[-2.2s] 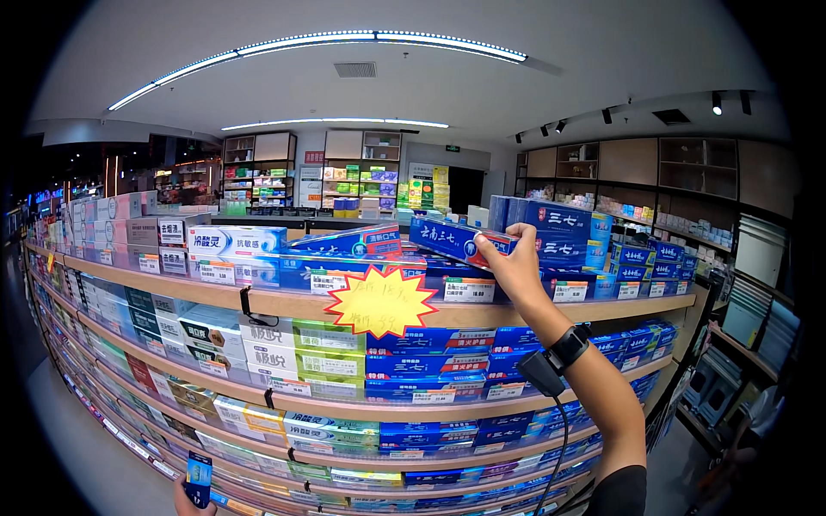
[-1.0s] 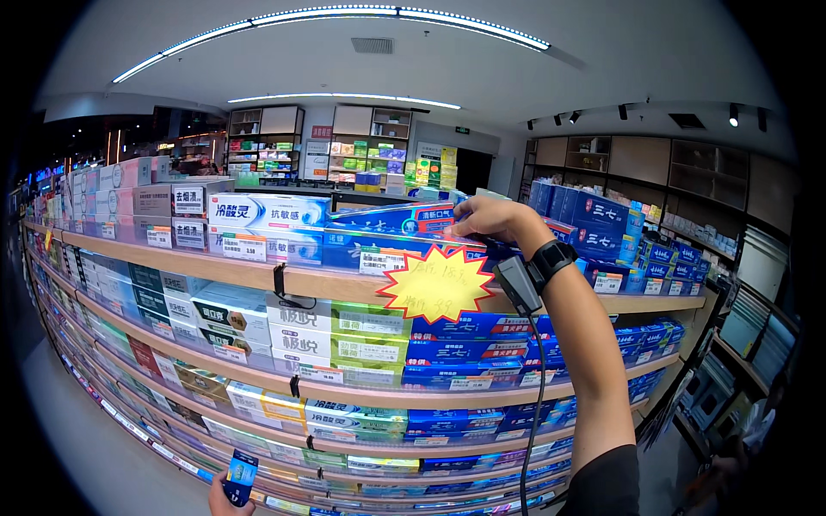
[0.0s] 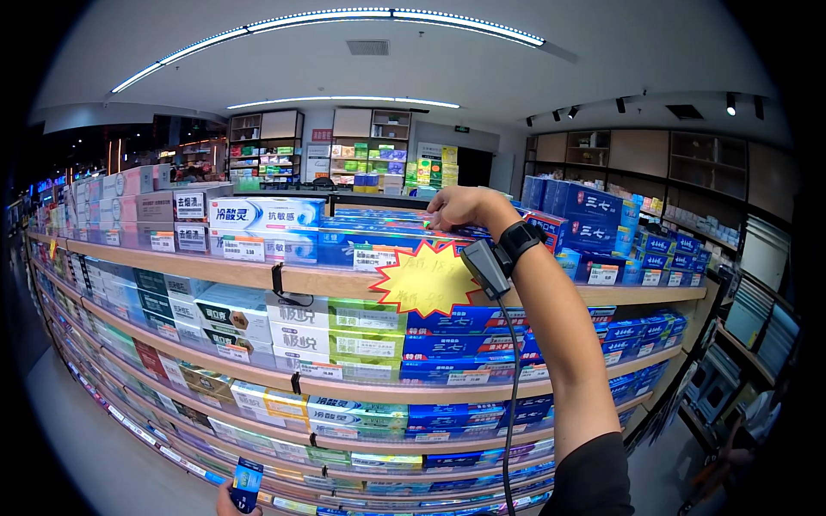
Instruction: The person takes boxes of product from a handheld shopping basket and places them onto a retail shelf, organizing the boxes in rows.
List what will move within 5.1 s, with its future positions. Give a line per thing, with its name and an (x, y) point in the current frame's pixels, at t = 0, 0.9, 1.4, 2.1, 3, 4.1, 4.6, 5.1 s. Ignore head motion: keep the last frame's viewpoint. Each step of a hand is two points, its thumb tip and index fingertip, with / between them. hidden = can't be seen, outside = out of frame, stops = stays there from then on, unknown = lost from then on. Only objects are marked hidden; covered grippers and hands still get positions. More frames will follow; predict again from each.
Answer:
blue Yunnan Sanqi toothpaste box with red end: (537, 230) (537, 230) (508, 217) (461, 198) (375, 229) hidden hidden (491, 286)
blue Sanqi toothpaste box with light blue end: (245, 485) (241, 497) (237, 500) (247, 508) outside outside outside outside
left hand: (253, 507)/(234, 487) outside/(230, 496) outside/(224, 499) outside/(235, 508) outside outside outside outside
right hand: (446, 228)/(435, 213) (389, 223)/(391, 218) (427, 213)/(428, 209) (449, 197)/(454, 179) (377, 228)/(380, 197) outside outside outside

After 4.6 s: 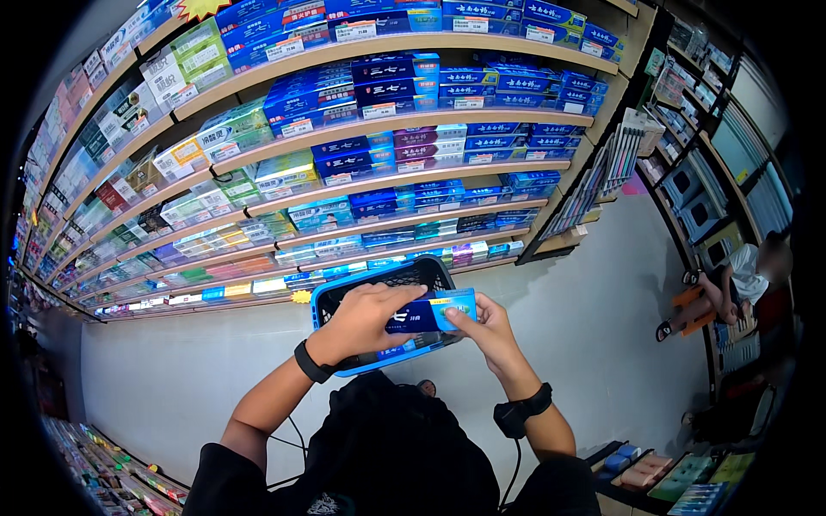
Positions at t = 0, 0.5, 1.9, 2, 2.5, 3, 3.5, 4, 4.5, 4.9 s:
blue Sanqi toothpaste box with light blue end: (419, 313) (460, 337) (447, 314) (443, 319) (436, 323) (431, 326) (406, 311) (390, 336) (362, 304) (335, 237)
left hand: (409, 338)/(425, 290) (425, 350)/(428, 306) (387, 332)/(388, 286) (382, 337)/(385, 291) (375, 335)/(378, 295) (373, 338)/(373, 297) (354, 308)/(353, 268) (360, 328)/(361, 306) (337, 295)/(342, 284) (307, 234)/(310, 223)
right hand: (449, 312)/(449, 301) (499, 342)/(493, 342) (501, 323)/(491, 323) (496, 328)/(486, 328) (491, 333)/(482, 332) (487, 338)/(475, 336) (456, 336)/(451, 325) (416, 357)/(423, 351) (385, 321)/(394, 307) (359, 242)/(369, 237)

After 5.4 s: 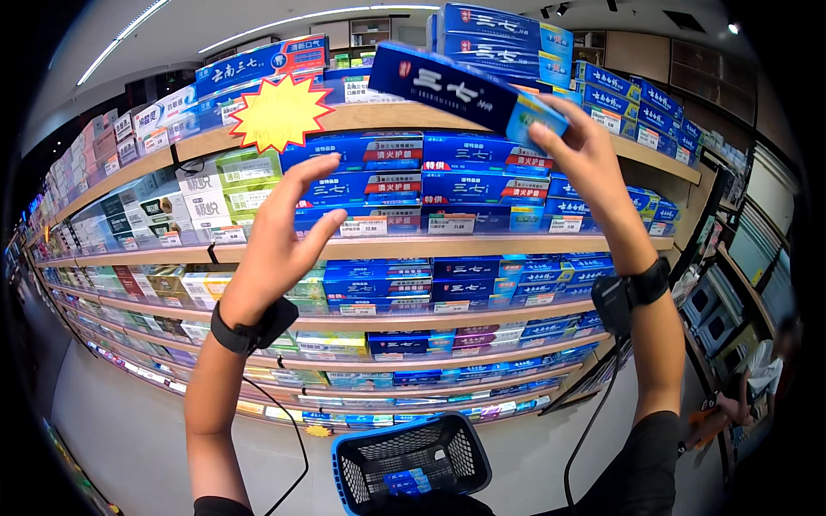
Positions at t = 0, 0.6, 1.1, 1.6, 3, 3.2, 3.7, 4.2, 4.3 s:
blue Sanqi toothpaste box with light blue end: (465, 94) (409, 33) (410, 47) (413, 48) (414, 46) (446, 51) (470, 47) (451, 47) (446, 45)
left hand: (338, 214)/(336, 161) (314, 46)/(315, 14) (312, 64)/(324, 33) (317, 67)/(327, 34) (342, 63)/(335, 24) (374, 59)/(381, 26) (429, 62)/(430, 40) (418, 67)/(418, 44) (405, 65)/(408, 45)
right hand: (532, 126)/(532, 100) (458, 32)/(465, 19) (461, 45)/(465, 34) (459, 61)/(469, 36) (464, 64)/(471, 33) (490, 73)/(494, 43) (505, 75)/(510, 57) (496, 75)/(501, 57) (486, 74)/(491, 56)

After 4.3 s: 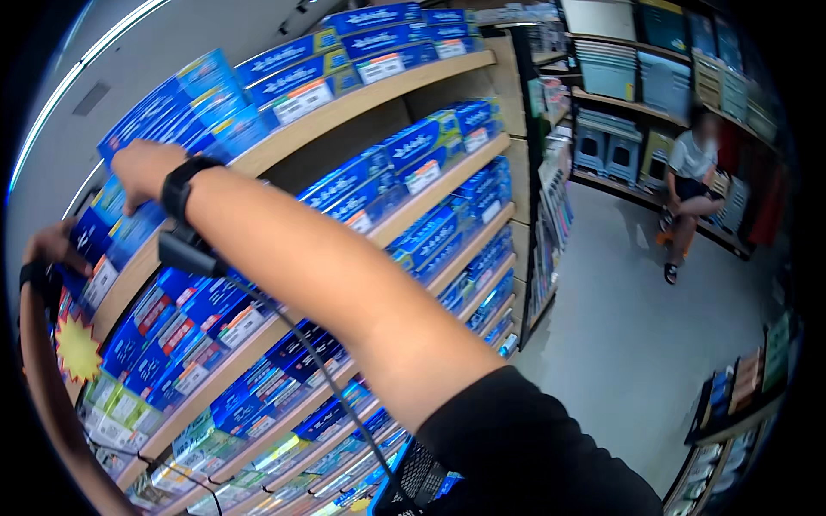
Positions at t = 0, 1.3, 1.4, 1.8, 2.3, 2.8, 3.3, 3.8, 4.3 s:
blue Sanqi toothpaste box with light blue end: (98, 219) (109, 218) (108, 218) (117, 205) (115, 206) (102, 221) stops
left hand: (86, 280)/(91, 235) (85, 290)/(91, 240) (83, 291)/(88, 242) (95, 270)/(110, 225) (98, 263)/(103, 215) (79, 270)/(69, 201) (192, 393)/(187, 386) (410, 486)/(408, 482) (435, 476)/(434, 482)
right hand: (131, 216)/(135, 179) (120, 217)/(108, 179) (118, 218)/(107, 179) (137, 204)/(129, 162) (145, 198)/(134, 163) (121, 197)/(135, 142) (185, 361)/(189, 349) (441, 452)/(442, 446) (452, 454)/(456, 453)

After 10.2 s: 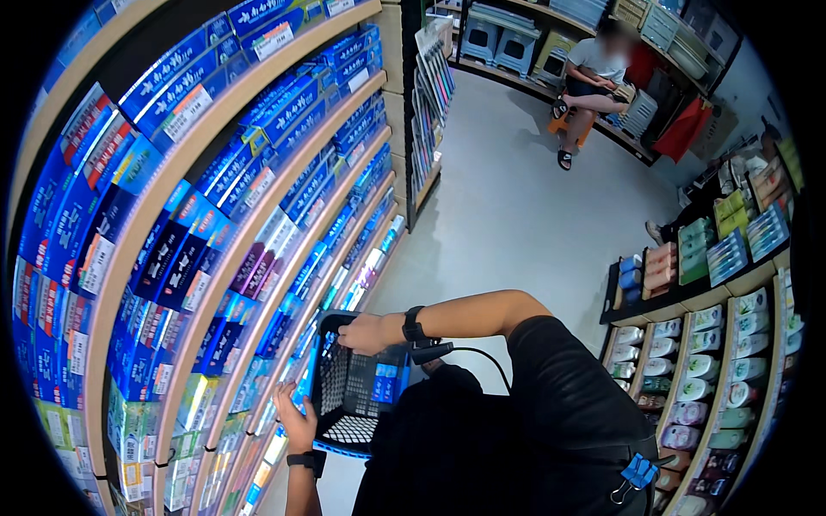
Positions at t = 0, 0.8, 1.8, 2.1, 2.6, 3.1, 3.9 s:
blue Sanqi toothpaste box with light blue end: (379, 382) (379, 382) (379, 382) (391, 369) (386, 369) (361, 343) (174, 243)
left hand: (303, 400)/(294, 386) (365, 417)/(355, 414) (376, 382)/(377, 384) (381, 382)/(382, 382) (378, 378)/(377, 377) (353, 360)/(341, 355) (145, 360)/(96, 343)
right hand: (357, 350)/(350, 342) (399, 354)/(393, 356) (390, 351)/(396, 351) (390, 357)/(398, 352) (385, 358)/(393, 353) (372, 319)/(377, 321) (238, 215)/(243, 167)

